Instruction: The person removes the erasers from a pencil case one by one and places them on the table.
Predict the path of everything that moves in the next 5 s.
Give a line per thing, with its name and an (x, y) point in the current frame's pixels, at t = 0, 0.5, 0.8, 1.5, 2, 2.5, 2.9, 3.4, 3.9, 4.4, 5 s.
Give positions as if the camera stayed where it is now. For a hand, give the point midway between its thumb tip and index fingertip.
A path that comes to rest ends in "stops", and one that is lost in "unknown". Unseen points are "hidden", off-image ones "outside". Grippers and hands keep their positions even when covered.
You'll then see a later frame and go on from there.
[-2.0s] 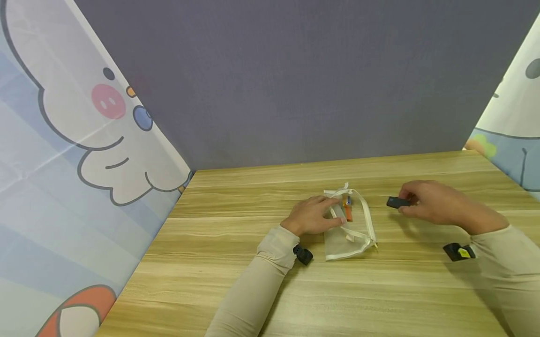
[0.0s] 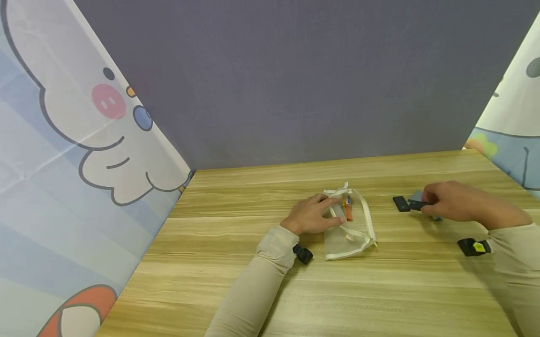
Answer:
black rectangular eraser: (418, 205) (418, 210) (419, 218) (426, 224) stops
right hand: (429, 213) (431, 215) (430, 218) (423, 210) (410, 204) (391, 203) (380, 206) (367, 204) (360, 202) (354, 202) (351, 203)

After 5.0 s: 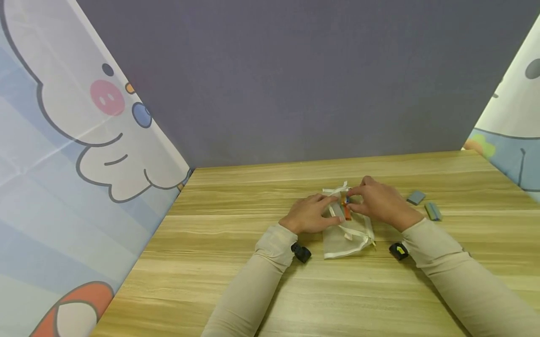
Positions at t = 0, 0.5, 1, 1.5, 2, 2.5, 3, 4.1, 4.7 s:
orange and blue eraser: (345, 199) (346, 199) (346, 198) (347, 195) (354, 192) (359, 190) (363, 188) (378, 181) (380, 185)
right hand: (350, 204) (350, 205) (350, 201) (351, 199) (358, 195) (365, 191) (370, 187) (385, 179) (387, 181)

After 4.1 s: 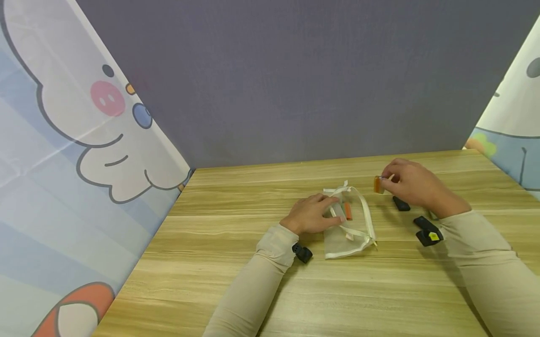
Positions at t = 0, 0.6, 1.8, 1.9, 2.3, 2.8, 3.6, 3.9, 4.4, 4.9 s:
orange and blue eraser: (379, 183) (381, 187) (385, 196) (385, 196) (385, 197) (385, 197) (386, 194) stops
right hand: (387, 181) (388, 183) (390, 191) (391, 191) (393, 191) (394, 192) (392, 187) (387, 187) (375, 189) (365, 194)

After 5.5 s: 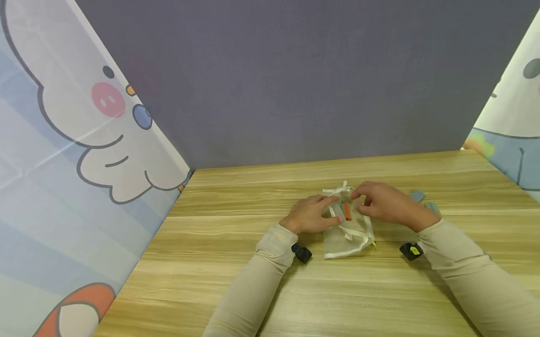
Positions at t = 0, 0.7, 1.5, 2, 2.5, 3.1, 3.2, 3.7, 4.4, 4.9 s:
red-orange and green eraser: (347, 212) (347, 212) (346, 214) (348, 213) (351, 213) (352, 212) (353, 212) (356, 209) (370, 199) (387, 193)
right hand: (357, 206) (351, 219) (348, 225) (347, 222) (348, 224) (350, 221) (351, 221) (359, 215) (373, 203) (391, 196)

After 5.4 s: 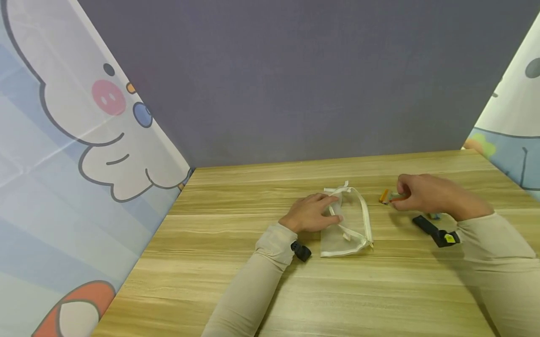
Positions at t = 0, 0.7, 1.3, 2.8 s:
red-orange and green eraser: (397, 198) (396, 214) stops
left hand: (343, 210) (346, 208) (350, 202) (352, 201)
right hand: (402, 203) (404, 218) (404, 216) (396, 202)

